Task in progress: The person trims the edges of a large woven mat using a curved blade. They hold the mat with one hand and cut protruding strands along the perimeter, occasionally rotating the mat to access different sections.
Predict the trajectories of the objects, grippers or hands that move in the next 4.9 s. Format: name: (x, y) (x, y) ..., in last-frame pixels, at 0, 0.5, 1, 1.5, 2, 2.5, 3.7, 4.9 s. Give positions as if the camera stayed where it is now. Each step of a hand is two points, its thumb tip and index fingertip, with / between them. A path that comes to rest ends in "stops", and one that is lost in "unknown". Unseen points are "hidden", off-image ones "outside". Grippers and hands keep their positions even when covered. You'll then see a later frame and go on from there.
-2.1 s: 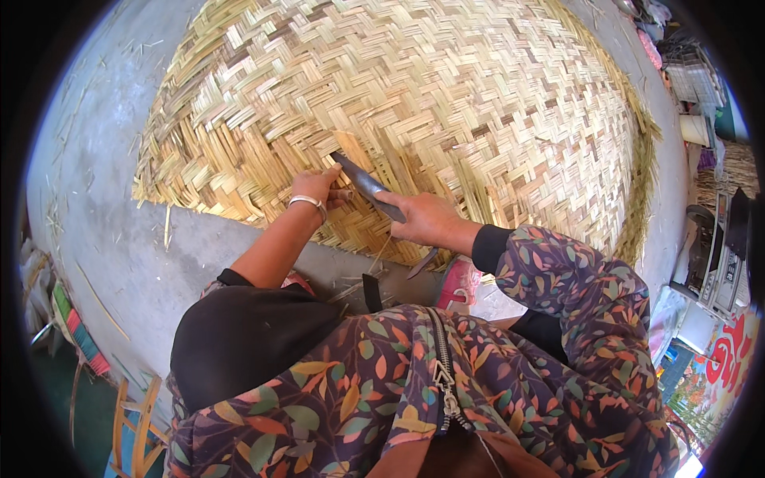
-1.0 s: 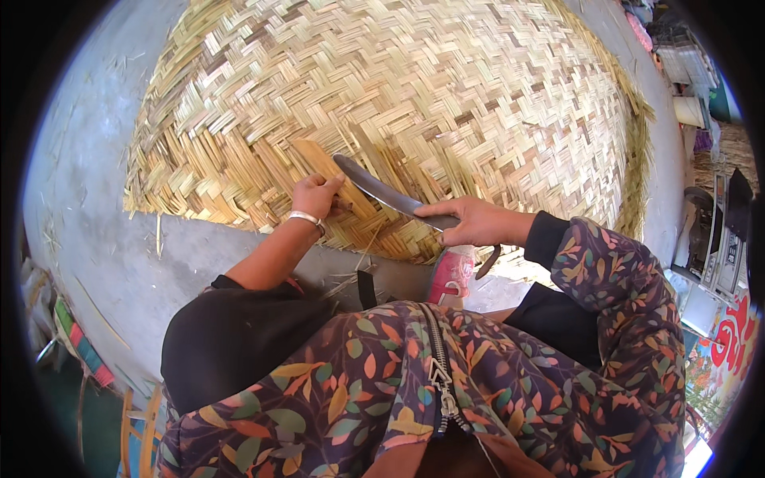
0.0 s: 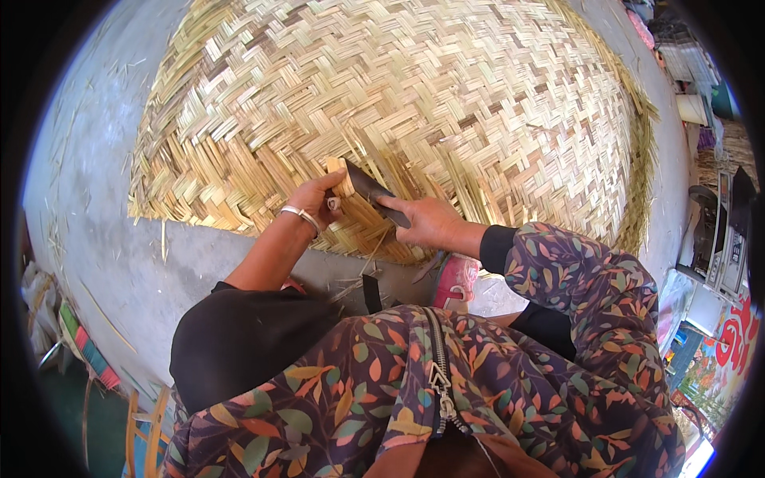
curved dark blade: (373, 192) (370, 188) (358, 174) (436, 217) (280, 154) (183, 179) (247, 147) (320, 122)
left hand: (342, 169)/(339, 181) (344, 174)/(344, 184) (347, 175)/(331, 193) (350, 178)/(329, 186) (346, 222)/(332, 224) (349, 235)/(345, 229) (349, 226)/(342, 223) (147, 328)/(147, 328)
right hand: (403, 234)/(384, 199) (401, 231)/(379, 195) (390, 218)/(368, 186) (494, 266)/(466, 231) (332, 183)/(298, 157) (294, 196)/(246, 187) (310, 163)/(277, 144) (382, 163)/(346, 133)

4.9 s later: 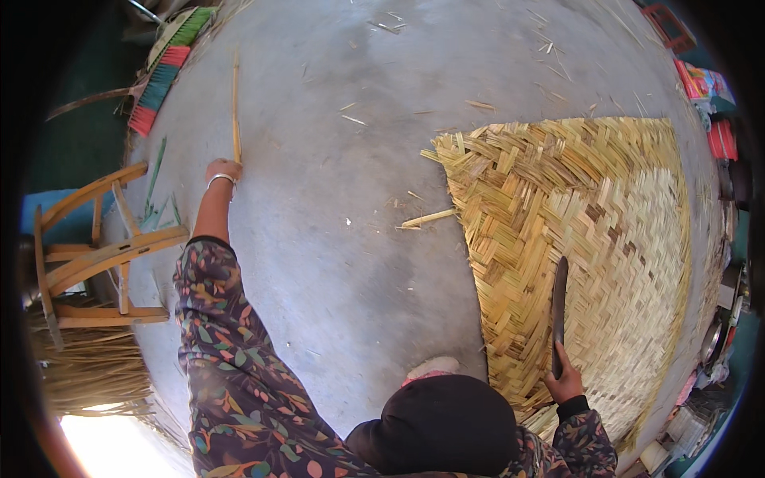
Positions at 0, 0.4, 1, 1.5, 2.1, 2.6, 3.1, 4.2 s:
curved dark blade: (558, 313) (547, 316) (549, 334) (548, 332) (549, 331) (556, 332) (553, 316) (552, 346)
long loose reed strip: (235, 112) (400, 166) (578, 255) (576, 270) (569, 276) (559, 267) (559, 258) (541, 312)
left hand: (239, 166)/(237, 164) (402, 221)/(405, 220) (529, 300)/(525, 292) (516, 311)/(514, 305) (547, 278)/(536, 269) (551, 254)/(543, 252) (571, 229)/(563, 231) (544, 273)/(533, 277)
right hand: (550, 374)/(560, 341) (534, 374)/(547, 344) (521, 381)/(539, 357) (519, 379)/(538, 355) (520, 382)/(538, 356) (539, 379)/(556, 357) (553, 358)/(559, 335) (545, 390)/(544, 366)

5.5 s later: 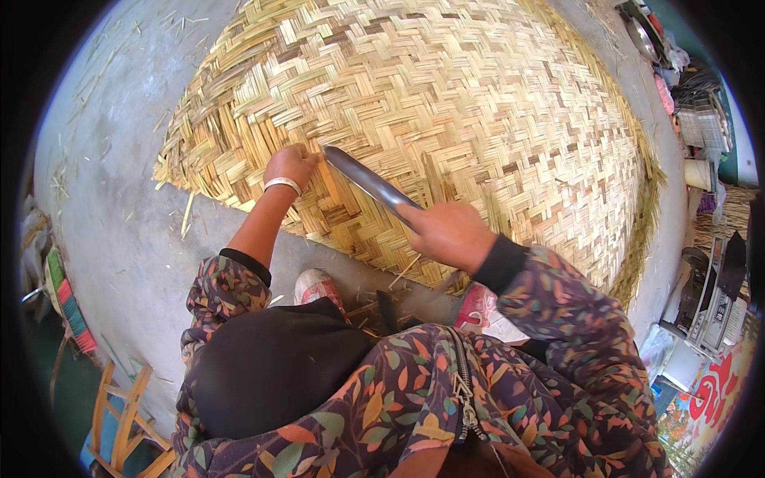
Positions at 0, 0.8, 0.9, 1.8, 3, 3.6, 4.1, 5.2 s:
curved dark blade: (373, 186) hidden hidden (620, 347) (578, 268) (578, 265) (580, 270) (538, 273)
left hand: (321, 154)/(303, 164) outside/(348, 6) outside (499, 99)/(491, 105) (514, 293)/(532, 280) (526, 292)/(542, 288) (535, 296)/(547, 289) (397, 178)/(389, 177)
right hand: (418, 235)/(412, 214) (504, 48)/(511, 15) (584, 44)/(581, 19) (599, 350)/(608, 351) (561, 301)/(571, 288) (562, 305)/(573, 288) (561, 304)/(576, 289) (566, 315)/(553, 288)

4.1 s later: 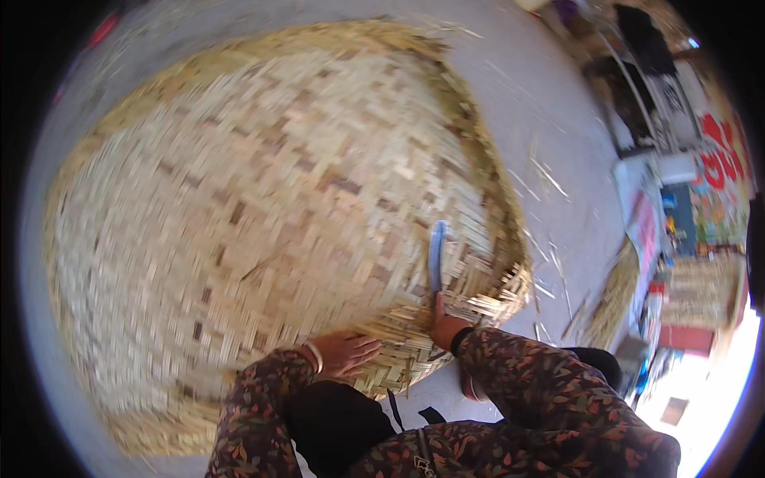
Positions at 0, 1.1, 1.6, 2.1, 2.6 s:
curved dark blade: (436, 265) (273, 417) (222, 421) (207, 416) (204, 405)
left hand: (363, 372)/(377, 351) (183, 383)/(184, 381) (194, 393)/(196, 394) (182, 397)/(190, 395) (190, 404)/(199, 408)
right hand: (434, 326)/(446, 291) (347, 428)/(308, 413) (261, 430)/(245, 411) (234, 426)/(233, 411) (231, 414)/(224, 403)

